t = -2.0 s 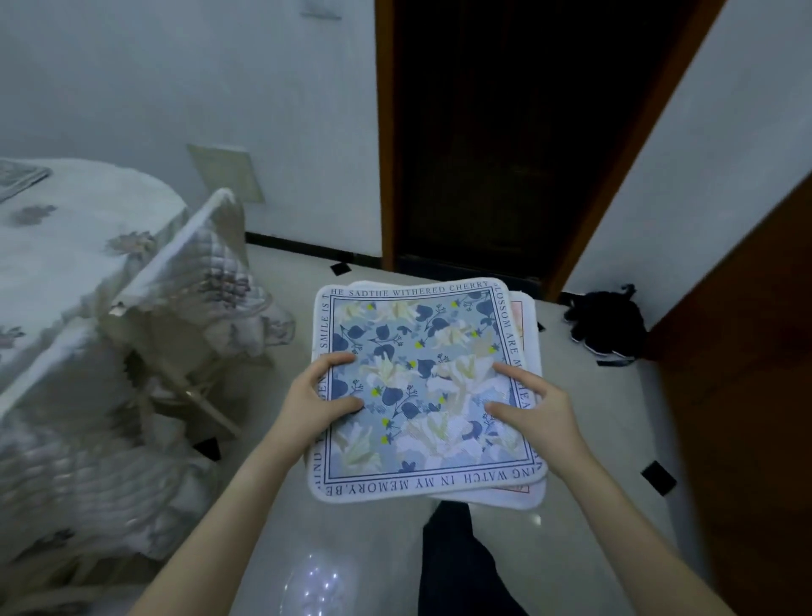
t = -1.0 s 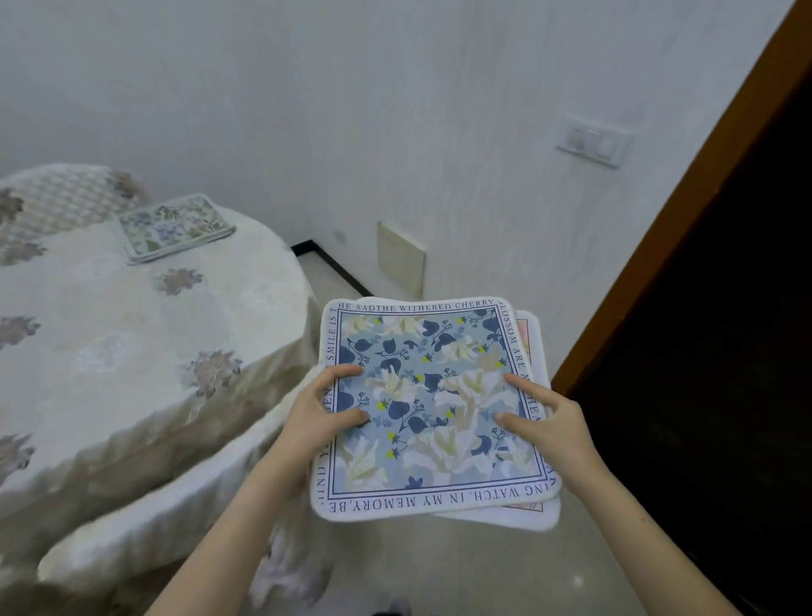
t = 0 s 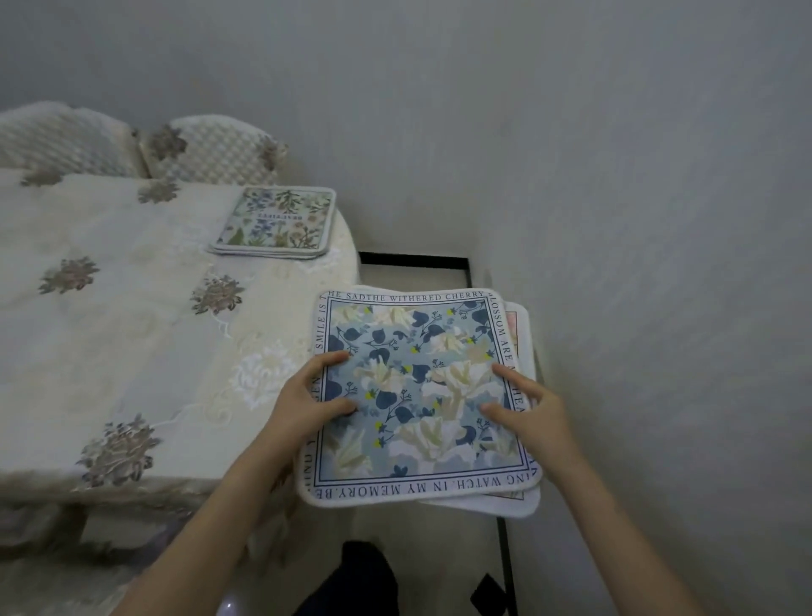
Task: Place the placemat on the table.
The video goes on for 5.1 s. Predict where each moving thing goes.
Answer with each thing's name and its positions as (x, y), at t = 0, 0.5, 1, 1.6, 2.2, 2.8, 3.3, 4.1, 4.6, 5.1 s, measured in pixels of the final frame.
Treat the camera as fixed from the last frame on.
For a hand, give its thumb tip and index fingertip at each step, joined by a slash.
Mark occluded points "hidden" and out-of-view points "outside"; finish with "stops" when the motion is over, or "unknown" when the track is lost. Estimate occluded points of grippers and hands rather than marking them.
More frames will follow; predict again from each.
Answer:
blue floral placemat: (416, 390) (376, 239) (352, 185) (298, 183) (284, 206) (279, 207) (279, 205) (280, 195) (276, 183) (310, 216)
pink floral placemat: (519, 339) (450, 233) (383, 196) (283, 205) (276, 234) (268, 247) (260, 245) (235, 273) stops
left hand: (358, 401)/(351, 354) (337, 254)/(326, 226) (326, 207)/(310, 187) (294, 205)/(270, 198) (284, 225)/(247, 238) (285, 228)/(248, 242) (289, 220)/(256, 227) (288, 219)/(264, 214) (296, 210)/(269, 207) (349, 241)/(325, 245)
right hand: (481, 410)/(491, 365) (422, 238)/(424, 213) (386, 174)/(378, 157) (316, 163)/(299, 156) (296, 185)/(275, 172) (289, 183)/(265, 179) (291, 190)/(266, 180) (298, 177)/(274, 178) (274, 166)/(250, 160) (290, 195)/(263, 193)

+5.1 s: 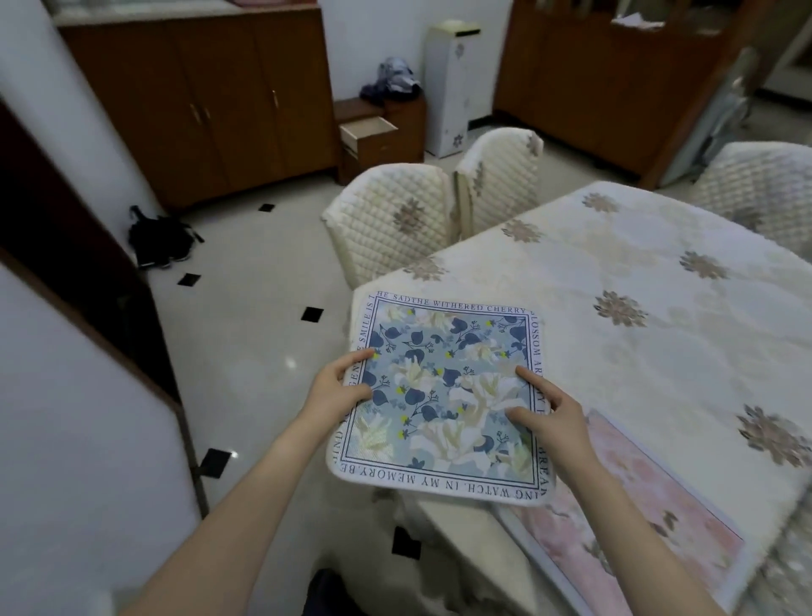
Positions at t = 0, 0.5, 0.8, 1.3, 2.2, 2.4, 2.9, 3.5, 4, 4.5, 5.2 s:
blue floral placemat: (443, 391) (293, 322) (279, 281) (278, 175) (298, 106) (324, 100) (389, 82) (464, 70) (538, 78) (606, 88) (677, 106)
left hand: (370, 394)/(376, 352) (235, 325)/(246, 288) (227, 287)/(237, 257) (234, 183)/(243, 162) (274, 108)/(285, 95) (304, 101)/(314, 90) (372, 81)/(382, 73) (454, 70)/(466, 63) (532, 79)/(545, 72) (602, 91)/(619, 86) (686, 118)/(704, 114)
right hand: (509, 414)/(516, 370) (352, 346)/(366, 312) (330, 300)/(342, 270) (319, 193)/(326, 168) (319, 121)/(331, 107) (342, 114)/(355, 101) (402, 96)/(415, 86) (468, 82)/(482, 74) (538, 89)/(554, 83) (600, 102)/(618, 95) (655, 120)/(673, 118)

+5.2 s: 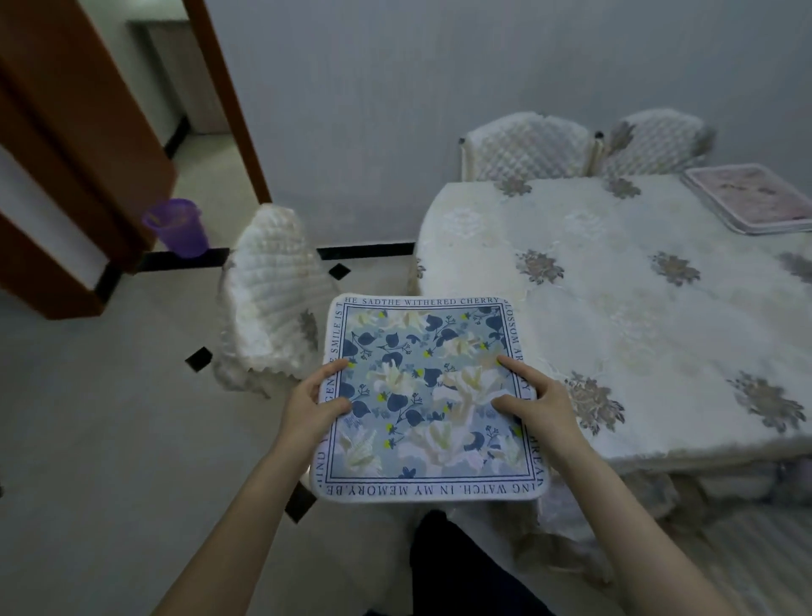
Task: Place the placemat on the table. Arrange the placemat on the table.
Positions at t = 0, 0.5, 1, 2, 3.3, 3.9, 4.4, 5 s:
blue floral placemat: (426, 392) (476, 306) (487, 309) (482, 325) (479, 303) (477, 280) stops
left hand: (349, 405)/(351, 361) (425, 289)/(422, 265) (443, 283)/(437, 265) (449, 259)/(439, 241) (460, 276)/(453, 278) (428, 329)/(441, 317) (437, 445)/(465, 435) outside
right hand: (494, 403)/(494, 359) (527, 282)/(526, 256) (525, 281)/(525, 266) (498, 253)/(505, 238) (517, 279)/(521, 269) (473, 357)/(484, 346) (498, 584)/(529, 573) outside

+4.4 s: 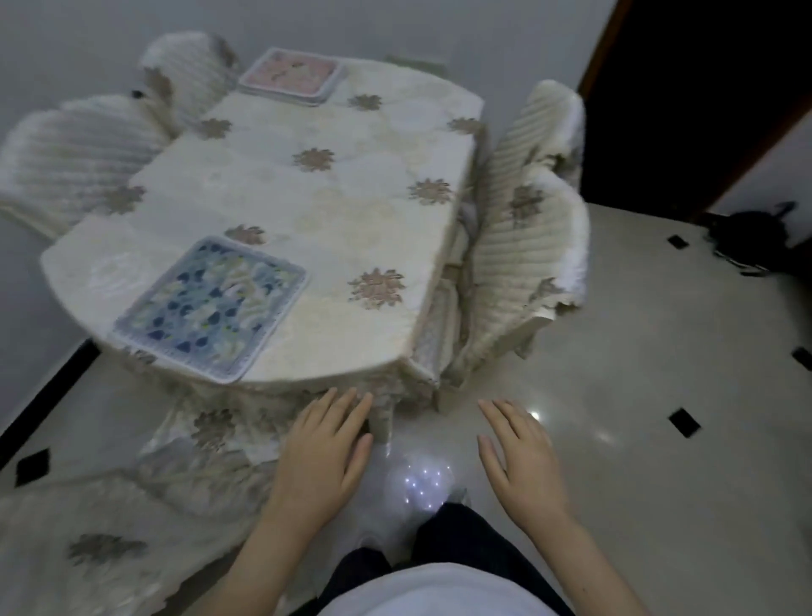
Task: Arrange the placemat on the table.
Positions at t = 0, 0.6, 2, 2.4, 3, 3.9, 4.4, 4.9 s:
left hand: (366, 434)/(367, 401) (703, 413)/(682, 389) (722, 109)/(703, 109) (682, 79)/(663, 83) (588, 17)/(573, 22) outside/(474, 10) outside outside
right hand: (484, 434)/(481, 406) (799, 460)/(773, 435) (771, 111)/(752, 117) (718, 73)/(697, 82) (616, 10)/(602, 14) outside outside outside

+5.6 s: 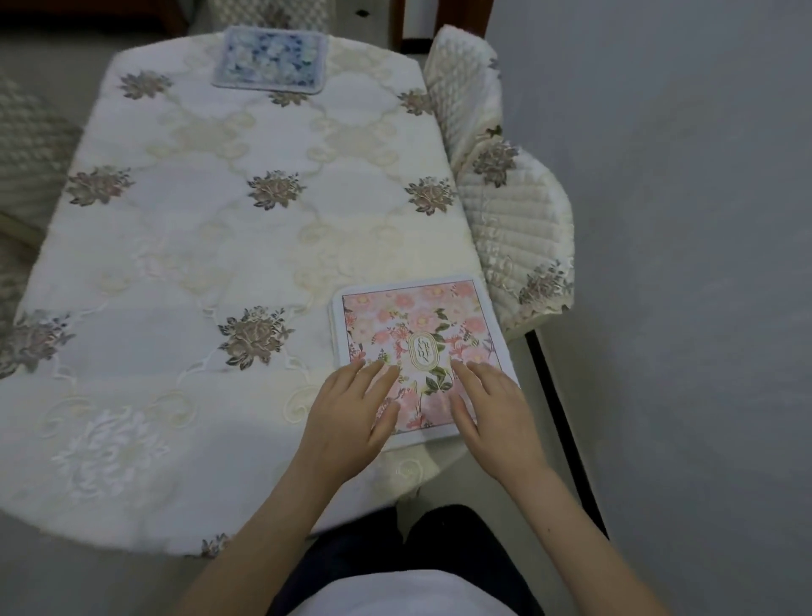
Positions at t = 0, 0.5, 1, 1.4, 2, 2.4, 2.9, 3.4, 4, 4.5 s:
pink floral placemat: (424, 354) (424, 351) (422, 354) (429, 355) (414, 340) (319, 377) (78, 569) outside outside outside
left hand: (391, 400)/(390, 372) (411, 368)/(403, 342) (400, 371)/(364, 351) (377, 371)/(368, 349) (363, 387)/(350, 344) (268, 469)/(229, 433) outside outside outside outside
right hand: (456, 393)/(456, 366) (448, 353)/(441, 331) (457, 354)/(470, 321) (488, 349)/(481, 324) (482, 327)/(467, 288) (402, 339)/(371, 298) (185, 508)/(134, 458) outside outside outside

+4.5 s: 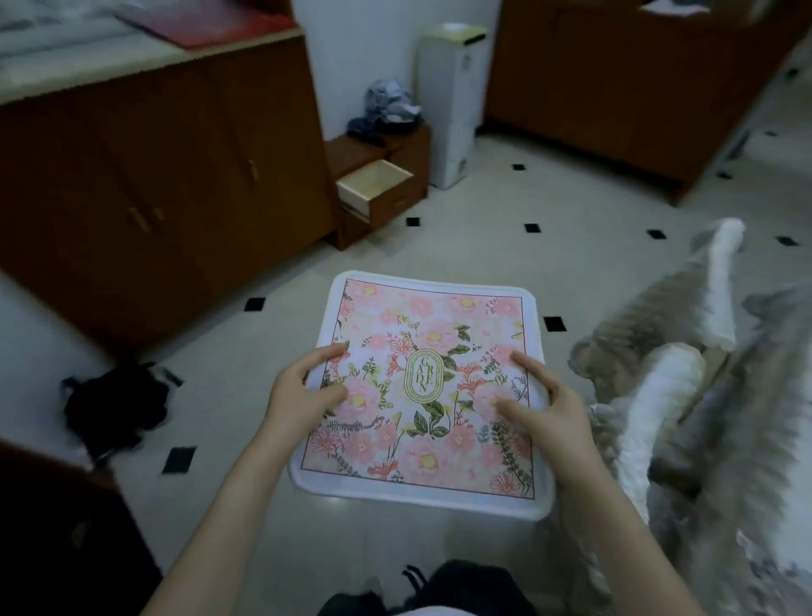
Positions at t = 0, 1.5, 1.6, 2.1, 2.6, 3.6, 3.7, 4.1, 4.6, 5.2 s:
pink floral placemat: (424, 380) (714, 193) (729, 199) outside outside outside outside outside outside outside
left hand: (343, 390)/(349, 344) (682, 172)/(715, 161) (702, 177)/(737, 168) outside outside outside outside outside outside outside
right hand: (495, 403)/(509, 351) (719, 225)/(765, 221) (728, 230)/(777, 228) outside outside outside outside outside outside outside

